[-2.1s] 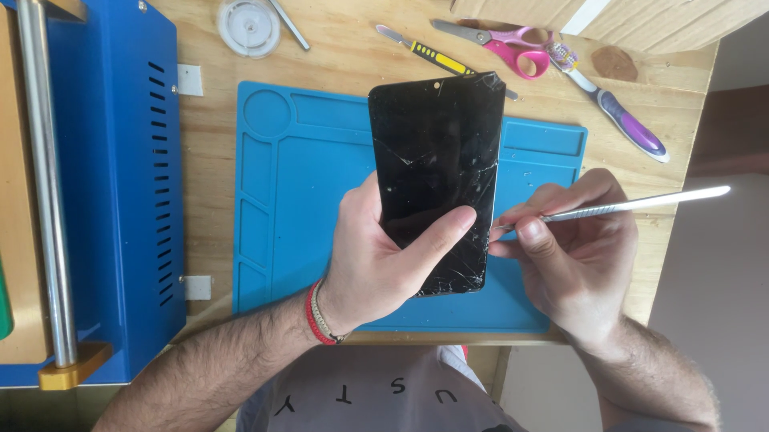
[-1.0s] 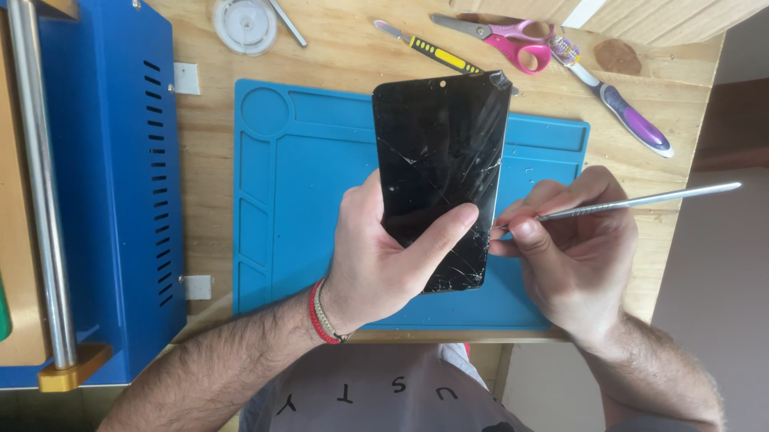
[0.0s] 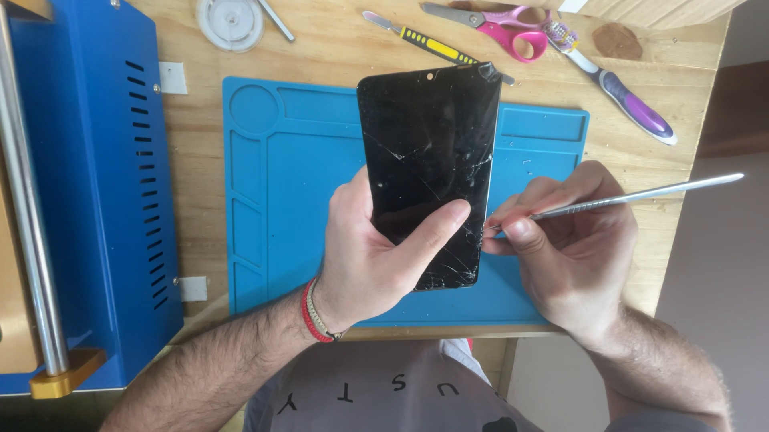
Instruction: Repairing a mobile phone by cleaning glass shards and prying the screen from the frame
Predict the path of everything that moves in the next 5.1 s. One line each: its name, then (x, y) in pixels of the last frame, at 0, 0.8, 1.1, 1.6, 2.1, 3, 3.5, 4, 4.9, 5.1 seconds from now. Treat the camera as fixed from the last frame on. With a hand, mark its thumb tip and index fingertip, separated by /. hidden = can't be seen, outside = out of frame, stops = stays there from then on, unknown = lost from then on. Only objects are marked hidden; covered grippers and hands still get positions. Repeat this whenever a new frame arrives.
black smartphone with cracked screen: (429, 179) (429, 179) (430, 180) (430, 178) (427, 175) (432, 179) (435, 178) (437, 179) (434, 176) (413, 161)
silver metal scalpel: (618, 200) (620, 198) (620, 195) (616, 196) (608, 190) (611, 195) (607, 192) (600, 193) (588, 191) (593, 183)
left hand: (462, 206)/(444, 182) (462, 205)/(441, 181) (464, 207)/(446, 186) (463, 206)/(445, 182) (459, 201)/(442, 175) (459, 203)/(443, 188) (462, 203)/(439, 205) (459, 205)/(435, 201) (455, 202)/(423, 197) (444, 189)/(423, 159)
right hand: (509, 225)/(546, 214) (510, 219)/(546, 208) (518, 217)/(548, 204) (517, 217)/(547, 207) (503, 222)/(537, 208) (502, 231)/(536, 214) (505, 227)/(534, 209) (491, 235)/(525, 225) (483, 243)/(517, 231) (500, 227)/(520, 217)

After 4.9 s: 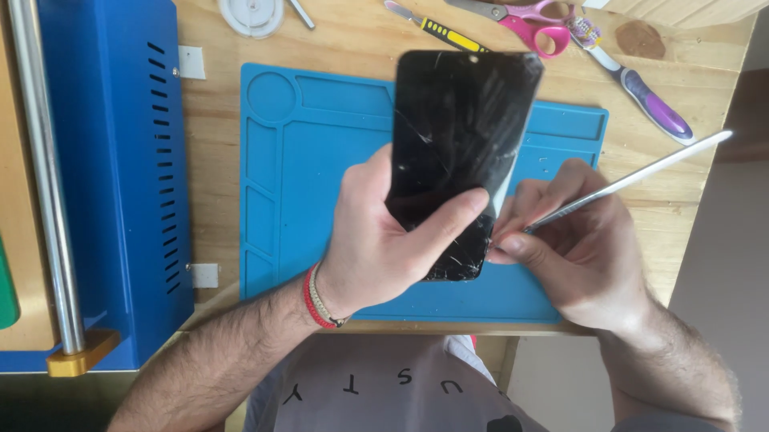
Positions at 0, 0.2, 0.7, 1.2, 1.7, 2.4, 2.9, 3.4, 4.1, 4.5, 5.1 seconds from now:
black smartphone with cracked screen: (457, 168) (435, 152) (444, 157) (446, 161) (452, 163) (449, 166) (441, 165) (450, 166) (453, 167) (454, 167) (448, 163)
silver metal scalpel: (613, 187) (618, 180) (625, 200) (621, 191) (613, 188) (610, 184) (613, 186) (611, 193) (613, 192) (613, 193) (617, 179)
left hand: (477, 194)/(444, 189) (467, 181)/(445, 150) (471, 185)/(454, 169) (475, 187)/(459, 174) (474, 188)/(452, 181) (474, 185)/(455, 163) (473, 187)/(454, 163) (477, 192)/(448, 190) (479, 192)/(452, 188) (477, 189)/(452, 182) (479, 190)/(455, 177)
right hand: (501, 238)/(538, 226) (521, 222)/(541, 213) (518, 222)/(536, 203) (519, 218)/(542, 211) (507, 219)/(536, 210) (516, 211)/(537, 209) (513, 214)/(538, 209) (505, 222)/(532, 215) (505, 223)/(536, 216) (504, 226)/(535, 218) (523, 225)/(544, 215)

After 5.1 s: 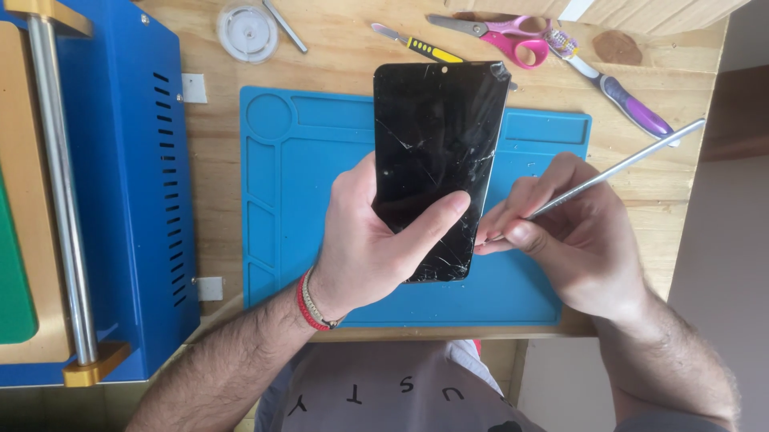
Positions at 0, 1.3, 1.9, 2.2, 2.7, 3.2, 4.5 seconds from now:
black smartphone with cracked screen: (434, 173) (345, 134) (362, 137) (370, 139) (371, 139) (380, 148) (360, 138)
silver metal scalpel: (594, 181) (513, 184) (627, 135) (642, 67) (584, 129) (697, 105) (571, 175)
left hand: (463, 196)/(442, 185) (387, 147)/(372, 109) (404, 152)/(387, 98) (411, 156)/(394, 100) (412, 151)/(395, 97) (418, 160)/(403, 112) (397, 141)/(372, 97)
right hand: (509, 228)/(529, 218) (461, 165)/(461, 158) (544, 126)/(557, 123) (574, 95)/(580, 111) (564, 131)/(582, 135) (612, 87)/(631, 90) (519, 199)/(518, 189)

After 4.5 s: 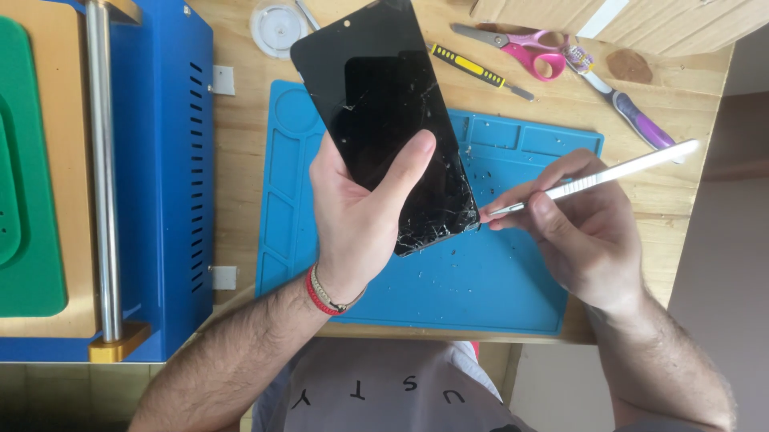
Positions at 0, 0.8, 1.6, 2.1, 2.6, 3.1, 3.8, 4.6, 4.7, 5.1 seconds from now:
black smartphone with cracked screen: (392, 134) (555, 241) (473, 223) (483, 231) (482, 230) (481, 230) (482, 227) (445, 202) (438, 195) (438, 198)
silver metal scalpel: (589, 181) (689, 154) (690, 186) (692, 187) (684, 182) (673, 174) (660, 172) (641, 181) (578, 183) (578, 197)
left hand: (428, 139)/(406, 96) (485, 208)/(537, 193) (508, 209)/(520, 204) (507, 223)/(458, 243) (508, 221)/(457, 243) (505, 220)/(464, 242) (505, 218)/(462, 239) (477, 174)/(487, 173) (466, 164)/(477, 156) (465, 164)/(479, 161)
right hand: (537, 202)/(536, 192) (640, 175)/(624, 178) (610, 207)/(607, 190) (603, 203)/(602, 192) (601, 199)/(606, 191) (581, 199)/(591, 195) (563, 201)/(569, 199) (551, 156)/(555, 156) (534, 149)/(536, 148) (560, 166)/(537, 174)

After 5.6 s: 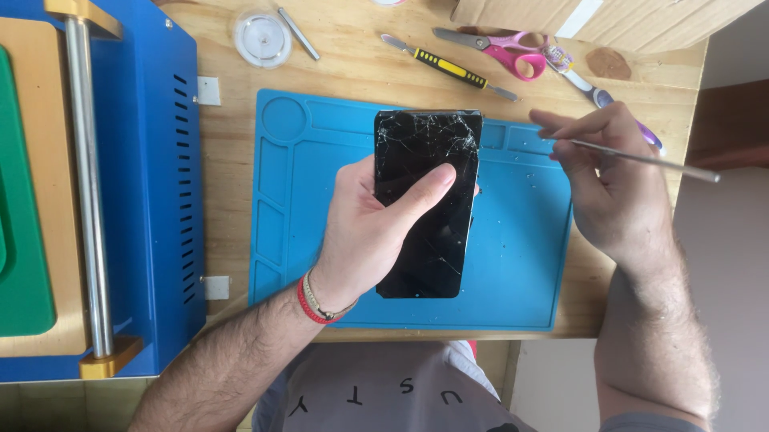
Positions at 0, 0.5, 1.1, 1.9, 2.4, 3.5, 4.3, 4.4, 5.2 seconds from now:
black smartphone with cracked screen: (423, 204) (459, 226) (461, 228) (450, 230) (449, 235) (438, 278) (425, 284) (445, 301) (439, 290)
silver metal scalpel: (627, 156) (639, 166) (642, 168) (727, 124) (530, 104) (521, 102) stops
purple toothbrush: (601, 98) (601, 98) (601, 98) (601, 98) (601, 98) (540, 250) (533, 254) (528, 250) (582, 246)
left hand: (450, 173)/(462, 172) (483, 210)/(473, 226) (489, 214)/(479, 227) (484, 207)/(465, 229) (487, 210)/(478, 222) (460, 242)/(463, 227) (453, 253)/(456, 251) (477, 272)/(476, 278) (471, 269)/(480, 254)
right hand: (562, 140)/(565, 142) (544, 184)/(556, 174) (537, 184)/(556, 178) (609, 127)/(633, 122) (574, 110)/(585, 100) (508, 257)/(500, 248) (504, 250)/(508, 265) (498, 240)/(505, 261) (540, 231)/(544, 241)

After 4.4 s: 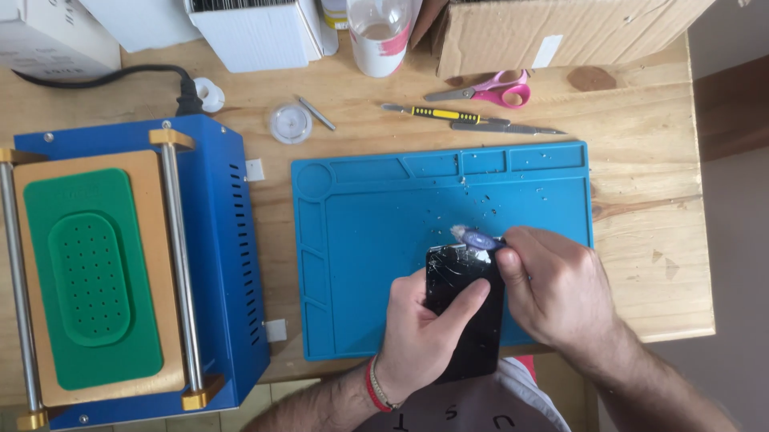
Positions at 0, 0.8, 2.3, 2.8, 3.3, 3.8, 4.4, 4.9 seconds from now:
black smartphone with cracked screen: (463, 312) (453, 302) (444, 304) (455, 319) (430, 301) (446, 306) (445, 314) (473, 292)
purple toothbrush: (524, 254) (556, 243) (510, 246) (518, 251) (605, 252) (517, 266) (609, 216) (569, 233)
left hand: (486, 281)/(488, 287) (476, 278)/(485, 264) (475, 282)/(470, 288) (488, 293)/(495, 271) (453, 273)/(460, 257) (463, 277)/(467, 257) (470, 291)/(479, 278) (463, 298)/(481, 267)
right hand: (503, 251)/(519, 270) (537, 237)/(541, 244) (492, 268)/(469, 257) (512, 256)/(482, 252) (581, 238)/(594, 246) (503, 244)/(500, 257) (634, 192)/(629, 196) (562, 251)/(524, 211)

